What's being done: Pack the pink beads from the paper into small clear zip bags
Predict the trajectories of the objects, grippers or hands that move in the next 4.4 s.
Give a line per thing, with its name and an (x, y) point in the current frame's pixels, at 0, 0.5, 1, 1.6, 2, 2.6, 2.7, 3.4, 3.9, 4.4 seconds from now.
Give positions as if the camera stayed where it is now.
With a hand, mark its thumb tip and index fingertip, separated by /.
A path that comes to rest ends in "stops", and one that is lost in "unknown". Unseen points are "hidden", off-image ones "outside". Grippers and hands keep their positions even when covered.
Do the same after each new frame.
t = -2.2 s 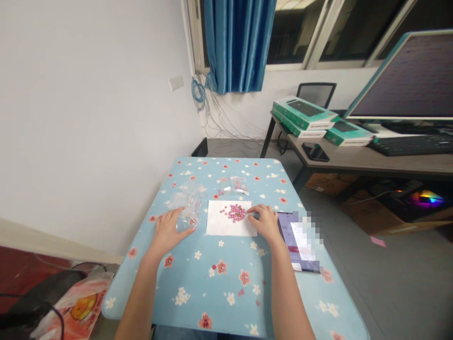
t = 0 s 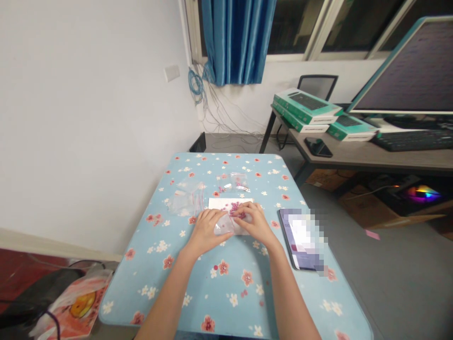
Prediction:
right hand: (236, 217)/(235, 216) (246, 216)/(246, 215) (247, 214)/(245, 215) (240, 218)/(238, 216) (247, 219)/(244, 217) (246, 218)/(244, 219) (245, 217)/(244, 219) (237, 219)/(236, 220) (244, 220)/(242, 220) (238, 220)/(237, 220)

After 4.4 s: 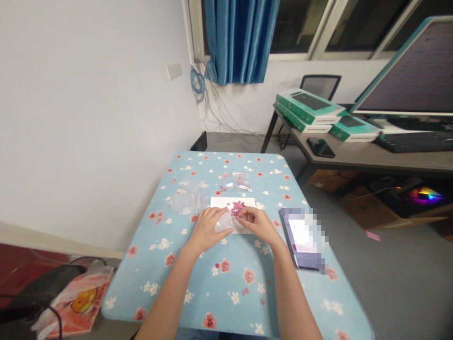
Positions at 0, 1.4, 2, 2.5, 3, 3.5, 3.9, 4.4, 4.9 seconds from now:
right hand: (239, 219)/(239, 219) (242, 220)/(240, 222) (239, 218)/(238, 220) (235, 218)/(234, 220) (248, 207)/(245, 205) (245, 213)/(241, 212) (245, 215)/(240, 212) (242, 214)/(240, 213) (242, 212)/(241, 213)

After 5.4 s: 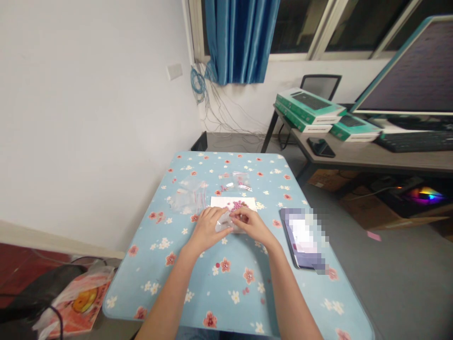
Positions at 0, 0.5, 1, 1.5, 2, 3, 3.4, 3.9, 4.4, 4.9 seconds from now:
small clear zip bag: (224, 222) (214, 216) (226, 219) (226, 220) (226, 221) (226, 224) (226, 224) (225, 222) (222, 220) (224, 200)
left hand: (231, 228)/(230, 210) (202, 199)/(217, 200) (220, 207)/(227, 209) (219, 208)/(220, 212) (220, 210)/(219, 214) (224, 212)/(221, 215) (225, 213)/(222, 216) (223, 212)/(220, 214) (217, 208)/(218, 212) (207, 201)/(206, 195)
right hand: (233, 219)/(231, 218) (237, 211)/(236, 210) (237, 210)/(238, 211) (237, 211)/(241, 217) (235, 212)/(242, 219) (231, 215)/(233, 219) (230, 215)/(231, 219) (231, 214)/(234, 220) (224, 225)/(226, 221) (229, 206)/(230, 208)

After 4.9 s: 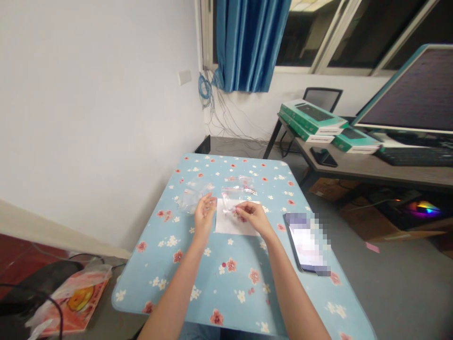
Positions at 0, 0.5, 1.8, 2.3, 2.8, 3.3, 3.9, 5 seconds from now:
small clear zip bag: (232, 201) (232, 183) stops
small clear zip bag: hidden hidden (199, 200) (199, 201) (198, 203) (203, 210) (199, 207) (225, 217)
left hand: (216, 202)/(214, 196) (222, 205)/(220, 207) (202, 202)/(196, 191) (204, 211)/(197, 193) (202, 215)/(198, 197) (211, 222)/(205, 202) (205, 215)/(202, 199) (237, 230)/(228, 211)
right hand: (236, 208)/(236, 210) (237, 187)/(237, 183) (265, 203)/(264, 202) (263, 203)/(261, 202) (263, 204)/(261, 203) (260, 207)/(258, 205) (250, 221)/(250, 221) (246, 221)/(247, 222)

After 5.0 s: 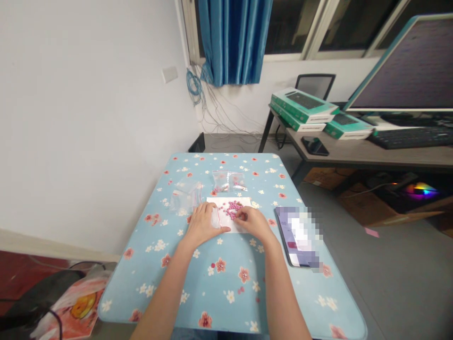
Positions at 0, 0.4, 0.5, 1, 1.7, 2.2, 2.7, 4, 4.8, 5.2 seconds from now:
right hand: (236, 219)/(237, 219) (227, 220)/(227, 220) (226, 222)/(225, 221) (226, 222)/(222, 221) (229, 218)/(224, 215) (239, 211)/(236, 208) (242, 215)/(242, 216) (239, 217)/(235, 215) stops

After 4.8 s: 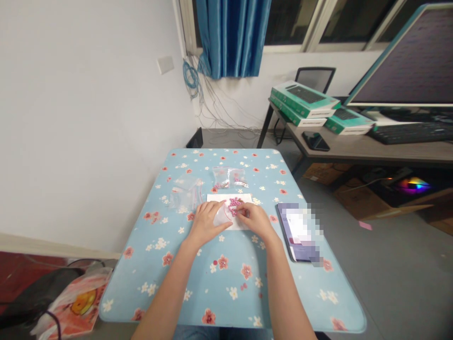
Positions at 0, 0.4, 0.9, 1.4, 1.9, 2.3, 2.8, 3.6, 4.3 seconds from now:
small clear zip bag: (223, 214) (223, 214) (224, 215) (215, 206) (210, 204) (224, 215) stops
left hand: (229, 223)/(226, 203) (229, 223)/(226, 203) (230, 224)/(226, 203) (221, 211)/(215, 194) (214, 205)/(211, 192) (230, 223)/(225, 202) (232, 224)/(227, 202) (230, 221)/(224, 200) (231, 224)/(227, 202)
right hand: (241, 214)/(236, 212) (239, 213)/(237, 213) (230, 215)/(229, 214) (240, 214)/(235, 211) (238, 215)/(235, 215) (235, 211)/(235, 210) (233, 212)/(232, 211) (235, 217)/(237, 217) (237, 216)/(237, 216)

